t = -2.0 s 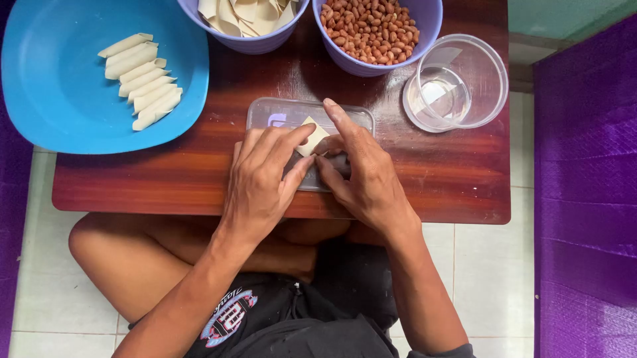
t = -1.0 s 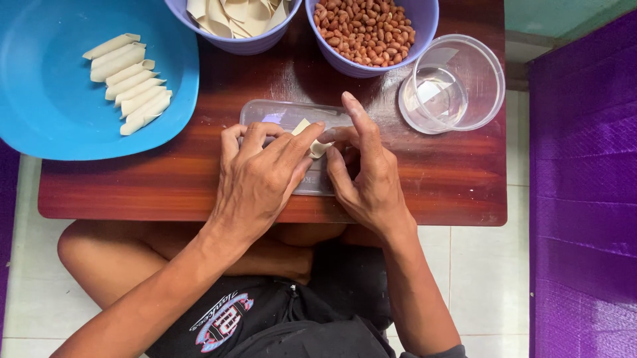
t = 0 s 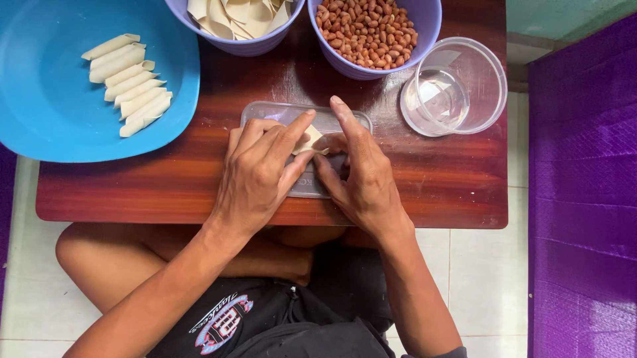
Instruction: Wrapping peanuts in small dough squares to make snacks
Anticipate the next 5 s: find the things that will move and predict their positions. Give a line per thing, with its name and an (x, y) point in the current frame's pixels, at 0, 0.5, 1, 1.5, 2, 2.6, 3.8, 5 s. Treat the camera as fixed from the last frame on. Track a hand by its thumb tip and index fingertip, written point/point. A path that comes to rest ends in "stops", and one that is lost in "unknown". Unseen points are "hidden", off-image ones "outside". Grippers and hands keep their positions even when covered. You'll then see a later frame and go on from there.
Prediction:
left hand: (310, 152)/(312, 111) (305, 155)/(314, 122) (305, 155)/(314, 117) (305, 156)/(310, 109) (304, 156)/(298, 93) (302, 157)/(296, 96) (298, 148)/(296, 100) (297, 148)/(291, 94)
right hand: (321, 156)/(337, 108) (317, 156)/(338, 101) (322, 153)/(338, 105) (335, 144)/(352, 94) (319, 153)/(332, 105) (315, 152)/(323, 98) (311, 148)/(313, 98) (307, 143)/(307, 94)

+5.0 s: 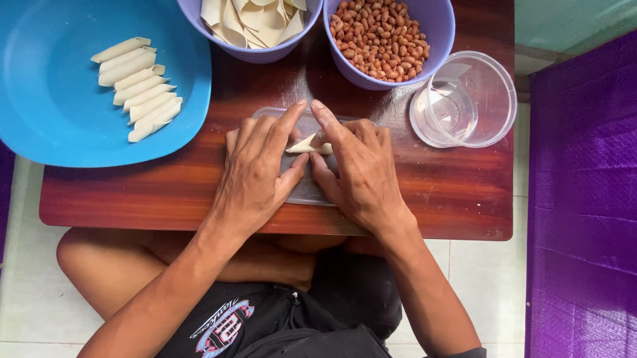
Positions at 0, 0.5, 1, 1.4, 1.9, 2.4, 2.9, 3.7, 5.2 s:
pale dough square wrapper: (310, 146) (317, 149) (321, 144) (315, 143) (325, 154) (345, 164) (389, 179) (392, 172) (397, 154)
left hand: (306, 158)/(303, 105) (309, 152)/(314, 107) (311, 151)/(315, 98) (292, 165)/(274, 119) (320, 160)/(280, 119) (346, 161)/(310, 102) (398, 169)/(370, 98) (392, 169)/(376, 116) (401, 159)/(373, 106)
right hand: (316, 154)/(320, 106) (316, 154)/(323, 104) (318, 149)/(327, 104) (317, 150)/(341, 92) (324, 160)/(383, 122) (377, 174)/(429, 134) (399, 182)/(447, 142) (414, 183)/(459, 156) (463, 167)/(478, 139)

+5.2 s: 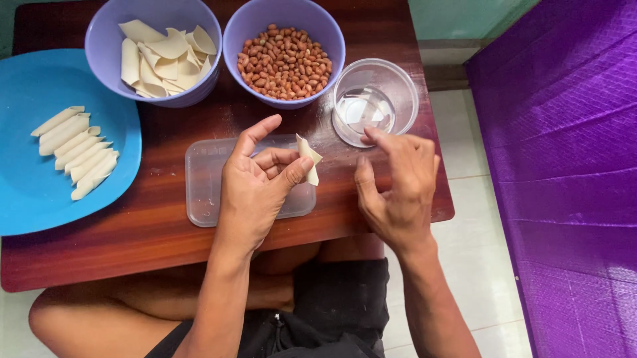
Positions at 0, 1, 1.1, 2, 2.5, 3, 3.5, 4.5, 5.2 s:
pale dough square wrapper: (310, 159) (314, 157) (312, 161) (298, 176) (296, 178) (296, 182) (283, 182) outside (47, 119)
left hand: (308, 162)/(281, 121) (309, 158)/(283, 118) (306, 164)/(281, 122) (291, 178)/(268, 136) (291, 180)/(267, 139) (294, 183)/(268, 141) (292, 190)/(265, 145) (5, 123)/outside (44, 103)/(56, 110)
right hand: (364, 158)/(365, 131) (352, 175)/(350, 152) (344, 186)/(336, 162) (341, 200)/(321, 181) (344, 205)/(309, 183) (333, 194)/(332, 160) (319, 201)/(320, 164) (70, 140)/(5, 75) (71, 123)/(18, 71)

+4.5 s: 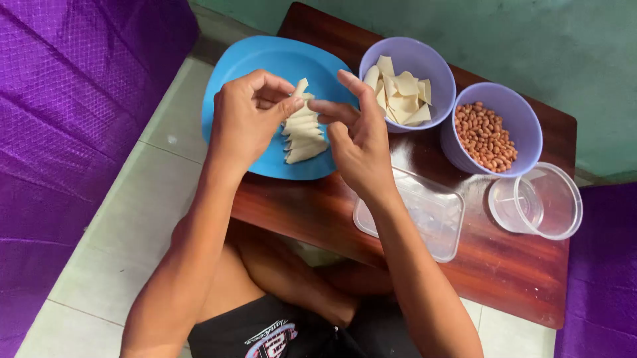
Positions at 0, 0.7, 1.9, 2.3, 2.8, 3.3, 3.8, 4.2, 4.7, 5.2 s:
pale dough square wrapper: hidden hidden hidden hidden hidden hidden hidden hidden (438, 197) (432, 216)
left hand: (308, 99)/(294, 92) (296, 84)/(297, 91) (416, 222)/(422, 186) (427, 216)/(443, 180) (413, 220)/(417, 185) (419, 144)/(423, 129) (400, 107)/(406, 86) (411, 82)/(409, 84) (436, 182)/(443, 177) (432, 219)/(435, 193)
right hand: (340, 129)/(340, 72) (333, 114)/(336, 68) (462, 226)/(480, 202) (474, 230)/(500, 201) (470, 232)/(486, 243) (467, 143)/(459, 182) (444, 135)/(448, 132) (446, 136)/(450, 135) (456, 199)/(483, 166) (451, 219)/(475, 198)

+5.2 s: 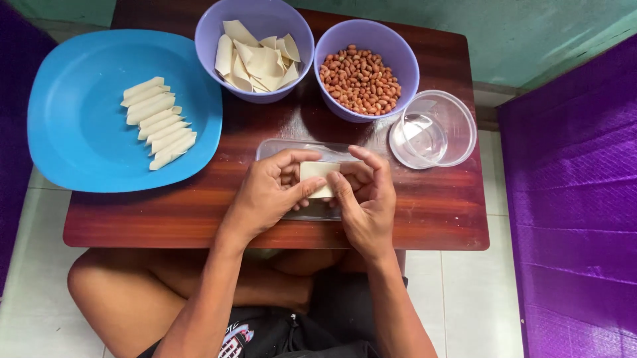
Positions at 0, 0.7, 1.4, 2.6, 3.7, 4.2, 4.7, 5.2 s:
pale dough square wrapper: (320, 179) (316, 177) (322, 179) (314, 174) (329, 180) (321, 174) (312, 169) (312, 175)
left hand: (321, 182)/(321, 154) (313, 170)/(319, 168) (311, 165)/(317, 184) (300, 160)/(312, 155) (316, 174)/(322, 160) (313, 179)/(310, 144) (312, 176)/(307, 134) (313, 178)/(307, 134)
right hand: (336, 177)/(353, 148) (329, 180)/(347, 151) (323, 183)/(348, 148) (330, 180)/(350, 150) (351, 184)/(365, 160) (328, 186)/(352, 154) (325, 185)/(352, 150) (328, 184)/(357, 152)

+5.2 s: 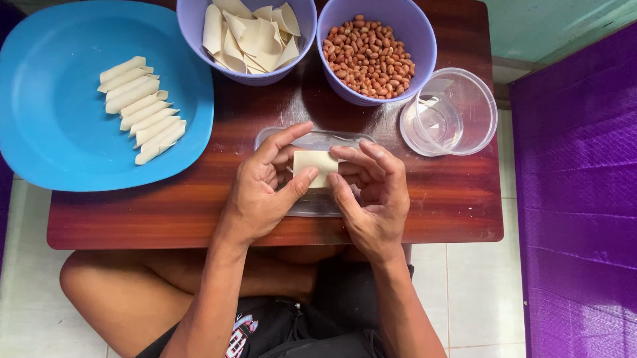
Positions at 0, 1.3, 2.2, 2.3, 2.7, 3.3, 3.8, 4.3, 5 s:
pale dough square wrapper: (316, 169) (323, 175) (328, 160) (326, 161) (321, 168) (328, 173) (331, 174) (334, 176) (325, 188)
left hand: (316, 173)/(309, 124) (305, 151)/(307, 173) (327, 178)/(328, 144) (329, 182)/(328, 142) (337, 190)/(329, 137) (335, 188)/(335, 157) (320, 175)/(322, 147) (322, 176)/(326, 148) (328, 175)/(334, 142)
right hand: (333, 179)/(366, 143) (353, 168)/(367, 141) (346, 179)/(376, 140) (348, 180)/(376, 141) (343, 185)/(367, 148) (346, 181)/(368, 145) (346, 181)/(368, 148) (341, 181)/(368, 143) (344, 176)/(359, 141)

